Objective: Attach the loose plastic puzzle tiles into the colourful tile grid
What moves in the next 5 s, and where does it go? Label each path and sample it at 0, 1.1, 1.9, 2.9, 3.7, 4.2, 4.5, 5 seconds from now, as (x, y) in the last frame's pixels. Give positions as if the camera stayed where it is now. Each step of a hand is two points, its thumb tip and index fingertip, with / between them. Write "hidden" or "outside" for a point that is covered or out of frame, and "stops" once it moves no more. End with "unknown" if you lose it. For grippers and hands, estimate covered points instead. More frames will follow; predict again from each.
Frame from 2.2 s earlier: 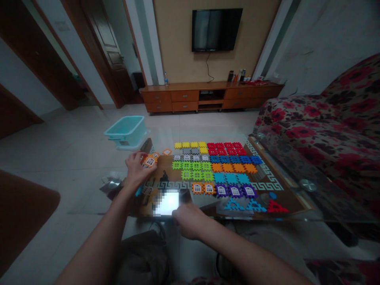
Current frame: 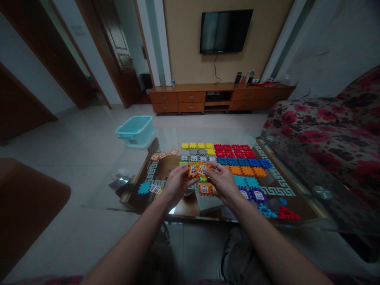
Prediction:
orange puzzle tile with white window: (202, 169) (198, 174) (199, 176) (199, 176) (196, 173) (196, 174) (198, 175) (200, 182)
left hand: (190, 167)/(191, 166) (195, 171)/(195, 171) (196, 174)/(198, 174) (199, 175)/(198, 174) (192, 170)/(196, 169) (194, 172)/(197, 171) (193, 172)/(197, 172) (189, 186)/(192, 173)
right hand: (203, 168)/(206, 164) (196, 182)/(196, 164) (199, 182)/(196, 168) (199, 183)/(196, 168) (199, 182)/(198, 168) (200, 182)/(199, 170) (202, 183)/(201, 171) (206, 188)/(205, 177)

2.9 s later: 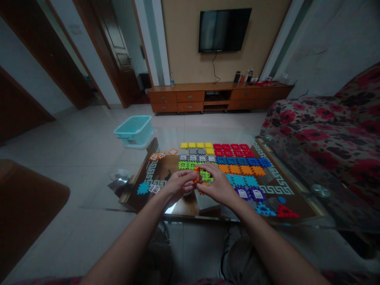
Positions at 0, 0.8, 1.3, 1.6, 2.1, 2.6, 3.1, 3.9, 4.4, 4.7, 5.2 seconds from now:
orange puzzle tile with white window: (198, 176) (194, 173) (195, 174) (196, 175) (199, 181) (198, 183) (197, 181) (196, 182) (194, 182) (190, 185) (191, 188)
left hand: (197, 175)/(197, 174) (190, 170)/(195, 169) (192, 171)/(195, 170) (191, 172)/(196, 172) (188, 185)/(191, 173) (189, 188)/(192, 180) (189, 186)/(192, 178) (188, 186)/(192, 178) (186, 187)/(190, 179) (183, 186)/(186, 182) (184, 190)/(188, 184)
right hand: (198, 182)/(195, 168) (198, 181)/(197, 168) (198, 182)/(198, 169) (201, 182)/(200, 170) (205, 187)/(203, 176) (203, 189)/(201, 178) (202, 187)/(200, 176) (202, 188)/(200, 176) (202, 188)/(199, 172) (212, 179)/(207, 164) (212, 179)/(207, 168)

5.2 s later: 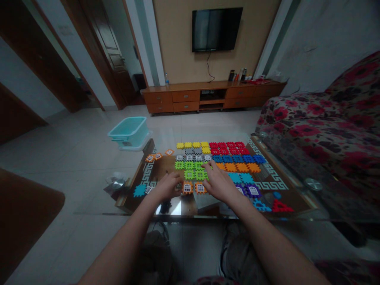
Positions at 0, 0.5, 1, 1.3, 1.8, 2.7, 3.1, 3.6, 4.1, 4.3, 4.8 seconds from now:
right hand: (208, 179)/(203, 168) (208, 179)/(202, 169) (208, 179)/(202, 170) (208, 179)/(202, 171) (207, 179)/(202, 171) (206, 181)/(203, 175) stops

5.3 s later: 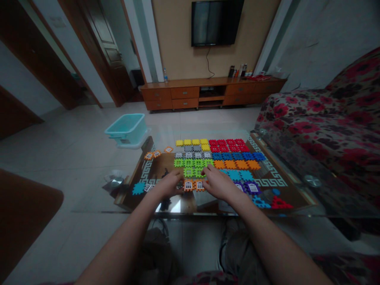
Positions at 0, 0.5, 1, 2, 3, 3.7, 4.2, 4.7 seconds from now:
orange puzzle tile with white window: (157, 153) (157, 153) (157, 153) (157, 153) (158, 161) (157, 158) (160, 160) (189, 174)
left hand: (182, 189)/(185, 184) (182, 189)/(185, 184) (182, 189)/(185, 183) (161, 160)/(157, 152) (160, 162)/(155, 156) (158, 160)/(156, 157) (168, 157)/(165, 155) (194, 173)/(196, 168)
right hand: (205, 180)/(203, 175) (205, 181)/(203, 176) (205, 180)/(203, 176) (204, 181)/(202, 178) (201, 184)/(200, 182) (187, 205)/(184, 203) (184, 196)/(180, 192) (196, 183)/(187, 167)

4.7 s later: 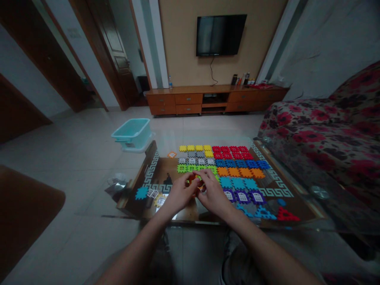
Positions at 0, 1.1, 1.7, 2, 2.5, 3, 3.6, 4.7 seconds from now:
orange puzzle tile with white window: (194, 181) (208, 167) (206, 170) (206, 167) (194, 172) (193, 173) (193, 173) (190, 176)
left hand: (198, 179)/(200, 175) (187, 173)/(184, 168) (188, 173)/(188, 172) (191, 172)/(190, 171) (196, 176)/(191, 172) (196, 176)/(189, 172) (196, 177)/(190, 173) (196, 180)/(185, 176)
right hand: (200, 191)/(192, 173) (207, 171)/(209, 159) (206, 170)/(208, 163) (206, 169)/(207, 165) (197, 180)/(193, 172) (196, 181)/(192, 173) (196, 182)/(191, 172) (199, 186)/(192, 176)

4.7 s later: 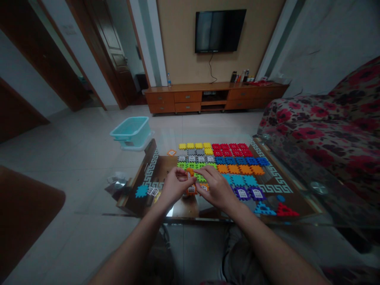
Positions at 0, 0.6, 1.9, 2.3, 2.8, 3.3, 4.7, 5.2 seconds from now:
orange puzzle tile with white window: (191, 173) (191, 176) (197, 182) (197, 184) (196, 186) (195, 184) (179, 189) (180, 189)
left hand: (196, 177)/(185, 174) (196, 179)/(185, 174) (193, 191)/(193, 182) (194, 193)/(194, 186) (192, 195)/(193, 188) (190, 194)/(192, 189) (174, 193)/(175, 190) (174, 193)/(177, 190)
right hand: (199, 183)/(193, 173) (197, 184)/(192, 176) (204, 182)/(203, 177) (203, 183)/(202, 178) (202, 184)/(201, 180) stops

